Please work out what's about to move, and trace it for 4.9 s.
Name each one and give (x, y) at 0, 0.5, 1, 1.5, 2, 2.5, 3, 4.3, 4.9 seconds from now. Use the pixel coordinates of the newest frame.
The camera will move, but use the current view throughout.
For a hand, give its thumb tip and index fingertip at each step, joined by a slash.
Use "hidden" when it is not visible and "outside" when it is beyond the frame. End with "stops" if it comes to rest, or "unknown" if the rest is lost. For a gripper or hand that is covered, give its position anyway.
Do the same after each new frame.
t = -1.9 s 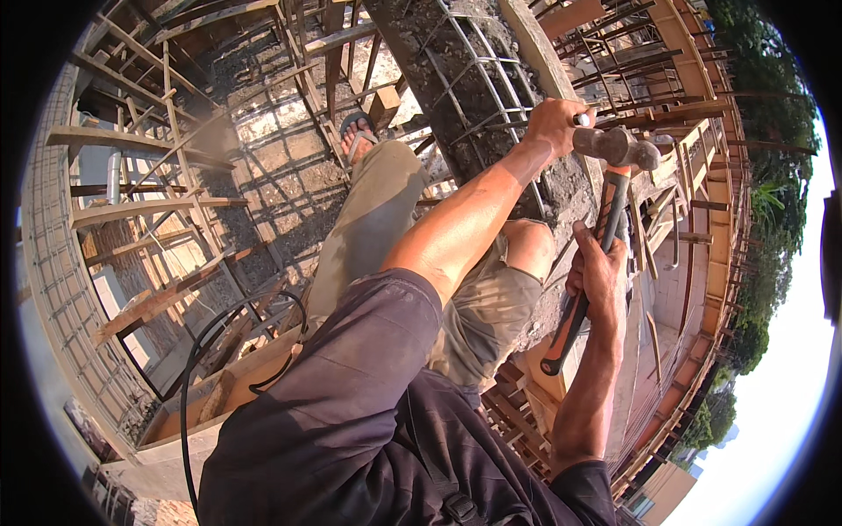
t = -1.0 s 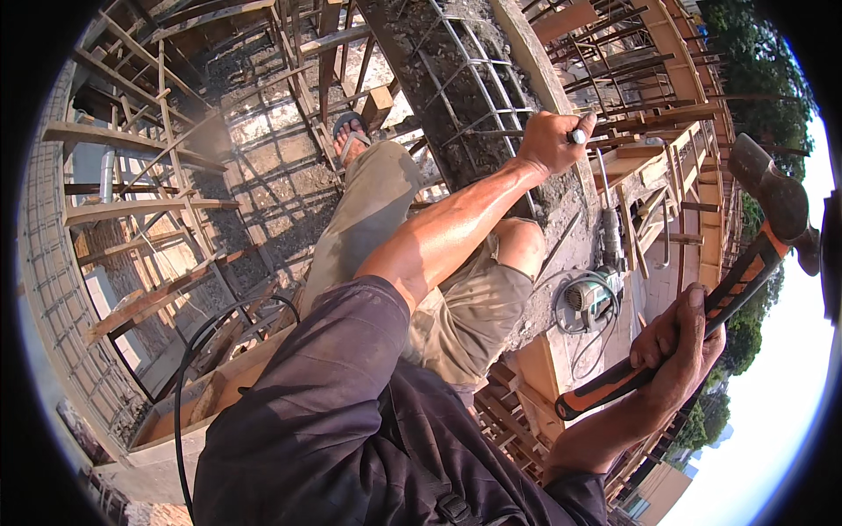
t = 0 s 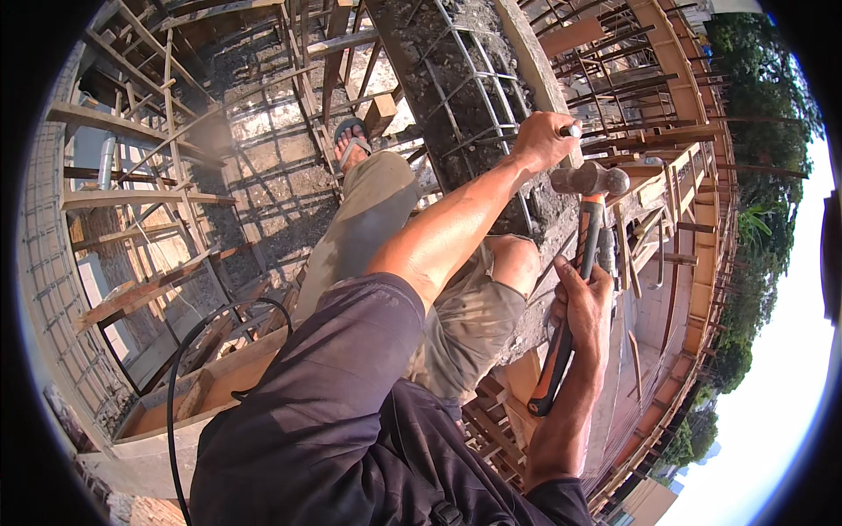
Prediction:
ball-peen hammer with orange and black handle: (583, 259) (599, 242) (597, 246) (602, 245) (608, 316) (684, 266) (732, 312) (592, 247) (617, 336)
long steel chisel: (542, 134) (545, 145) (545, 143) (545, 149) (495, 209) (553, 149) (548, 152) (538, 150) (515, 182)
left hand: (582, 128)/(571, 135) (585, 156)/(577, 146) (584, 153)/(575, 150) (584, 155)/(567, 157) (531, 220)/(509, 227) (590, 148)/(578, 157) (583, 154)/(568, 160) (573, 170)/(560, 160) (551, 188)/(536, 195)
right hand: (560, 258)/(568, 277) (575, 234)/(584, 255) (572, 241)/(579, 261) (576, 242)/(580, 263) (588, 309)/(589, 326) (673, 232)/(662, 261) (731, 263)/(714, 292) (568, 251)/(571, 269) (595, 330)/(597, 342)

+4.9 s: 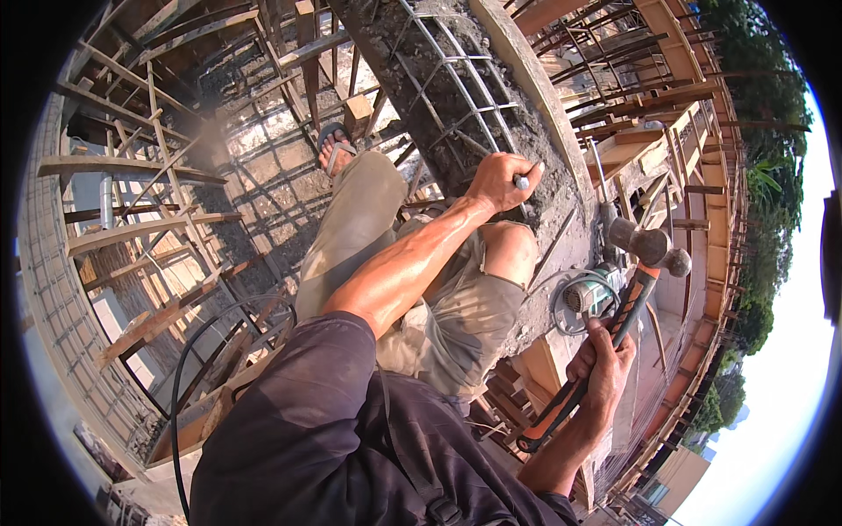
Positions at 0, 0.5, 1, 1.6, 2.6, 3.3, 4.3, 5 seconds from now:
ball-peen hammer with orange and black handle: (620, 325) (586, 332) (580, 327) (565, 336) (589, 297) (580, 305) (506, 327) (476, 320)
long steel chisel: (500, 167) (507, 171) (534, 135) (509, 186) (515, 171) (502, 161) (476, 156) (483, 129)
left hand: (539, 170)/(525, 178) (546, 170)/(530, 182) (591, 120)/(573, 135) (555, 192)/(531, 205) (568, 170)/(541, 184) (550, 155)/(531, 169) (510, 124)/(490, 160) (509, 77)/(477, 115)
right hand: (595, 320)/(599, 332) (563, 333)/(568, 345) (557, 327)/(562, 341) (541, 333)/(545, 345) (556, 290)/(558, 314) (547, 307)/(551, 329) (486, 326)/(487, 343) (464, 322)/(458, 332)

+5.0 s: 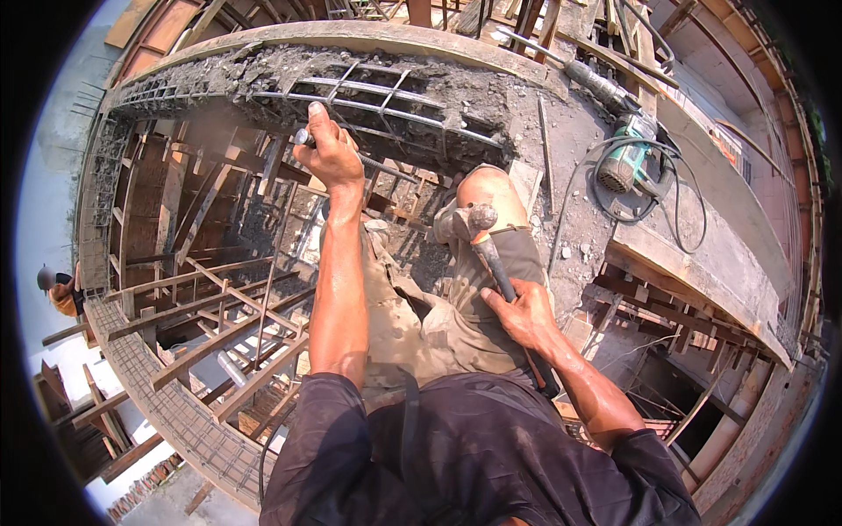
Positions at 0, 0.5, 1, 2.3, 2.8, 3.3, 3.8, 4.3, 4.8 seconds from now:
ball-peen hammer with orange and black handle: (504, 283) (499, 280) (501, 274) (510, 254) (503, 261) (502, 273) (499, 110) (358, 34) (374, 73)
long steel chisel: (339, 151) (333, 123) (328, 114) (405, 102) (406, 98) (367, 86) (374, 83) (381, 82) (368, 87)
left hand: (309, 105)/(326, 147) (319, 78)/(343, 112) (314, 71)/(342, 108) (417, 59)/(424, 84) (412, 59)/(420, 83) (384, 56)/(389, 72) (390, 53)/(392, 81) (399, 58)/(404, 76) (388, 65)/(391, 72)
right hand: (487, 294)/(497, 303) (485, 292)/(497, 301) (486, 288)/(500, 302) (496, 274)/(521, 296) (486, 280)/(507, 295) (486, 288)/(507, 303) (419, 137)/(441, 163) (283, 62)/(317, 87) (293, 89)/(358, 107)

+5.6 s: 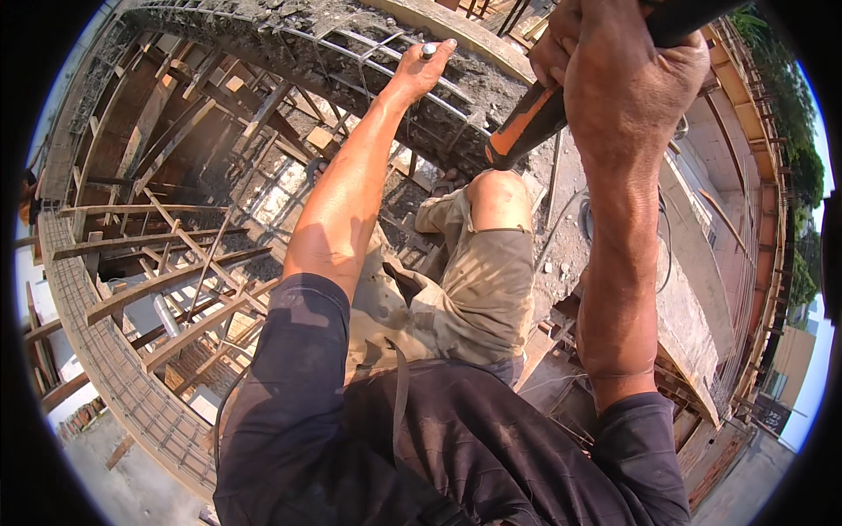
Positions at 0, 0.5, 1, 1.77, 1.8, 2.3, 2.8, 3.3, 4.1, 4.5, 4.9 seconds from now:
ball-peen hammer with orange and black handle: (658, 26) (594, 95) (505, 155) (579, 300) (578, 302) (605, 313) (747, 353) (760, 320) (812, 355) (755, 303) (682, 247)
long steel chisel: (422, 62) (421, 66) (432, 75) (329, 80) (325, 75) (548, 58) (569, 83) (570, 84) (569, 85) (573, 89) (577, 92)
left hand: (453, 45)/(448, 54) (450, 49)/(444, 69) (461, 61)/(459, 53) (320, 23)/(352, 73) (314, 20)/(348, 70) (637, 1)/(594, 55) (656, 84)/(632, 86) (656, 94)/(639, 85) (652, 103)/(648, 90) (656, 109)/(647, 97) (659, 116)/(650, 103)
right hand: (531, 9)/(537, 46) outside (477, 167)/(489, 191) (546, 307)/(555, 325) (544, 310)/(553, 327) (571, 317)/(580, 334) (736, 326)/(718, 351) (765, 282)/(741, 320) unknown

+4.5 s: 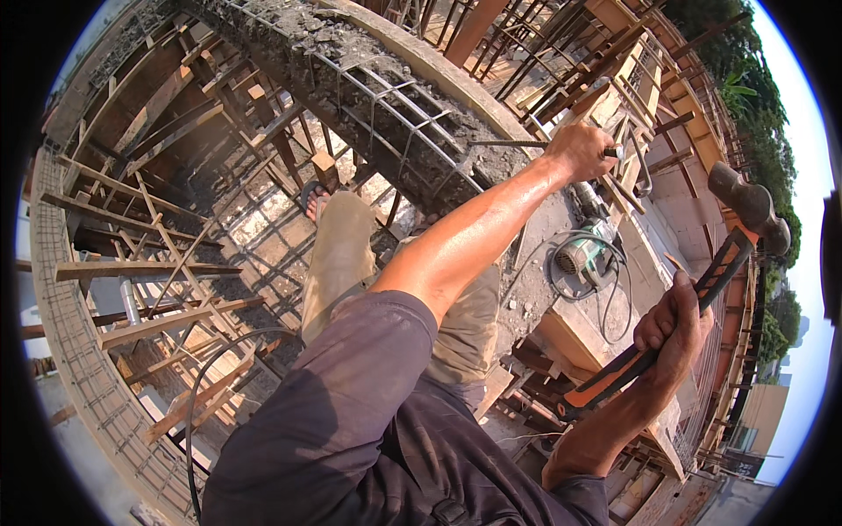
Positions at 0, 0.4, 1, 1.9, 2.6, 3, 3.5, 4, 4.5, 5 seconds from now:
ball-peen hammer with orange and black handle: (697, 296) (630, 265) (654, 264) (754, 346) (760, 328) (610, 277) (738, 325) (566, 330) (527, 344) (552, 341)
long steel chisel: (546, 145) (549, 147) (550, 148) (544, 148) (539, 145) (543, 150) (542, 149) (471, 82) (499, 86) (482, 170)
left hand: (614, 161)/(607, 153) (616, 167)/(610, 157) (615, 165)/(608, 155) (606, 169)/(600, 157) (602, 166)/(598, 150) (605, 174)/(600, 162) (602, 169)/(595, 161) (504, 21)/(486, 43) (537, 20)/(525, 66) (545, 155)/(518, 175)
right hand: (688, 269)/(681, 305) (603, 257)/(612, 280) (627, 247)/(630, 274) (753, 308)/(739, 325) (769, 291)/(751, 306) (583, 273)/(591, 290) (754, 276)/(727, 307) (541, 329)/(550, 349) (502, 343)/(511, 362) (521, 346)/(530, 364)

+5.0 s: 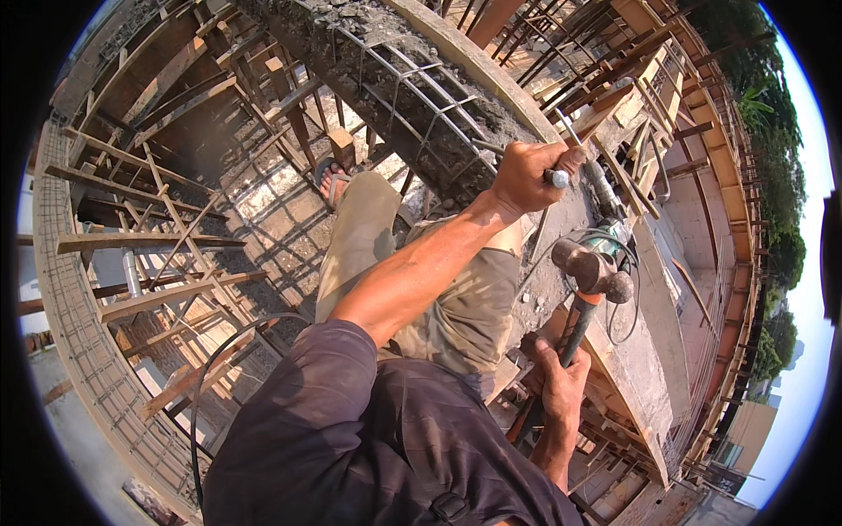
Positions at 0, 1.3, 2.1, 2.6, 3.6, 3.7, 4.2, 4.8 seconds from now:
ball-peen hammer with orange and black handle: (571, 339) (592, 277) (732, 288) (579, 209) (725, 233) (579, 220) (729, 263) (770, 304)
long steel chisel: (520, 160) (487, 134) (491, 129) (483, 113) (495, 115) (495, 117) (495, 114) (511, 127)
left hand: (585, 153)/(555, 170) (537, 100)/(537, 132) (541, 91)/(540, 119) (521, 61)/(519, 95) (548, 80)/(540, 99) (555, 97)/(548, 102) (547, 90)/(540, 95) (553, 125)/(552, 118)
right hand: (540, 342)/(547, 360) (559, 282)/(571, 308) (696, 255)/(695, 298) (548, 219)/(563, 241) (700, 162)/(689, 220) (548, 222)/(566, 244) (720, 184)/(697, 244) (778, 243)/(749, 290)

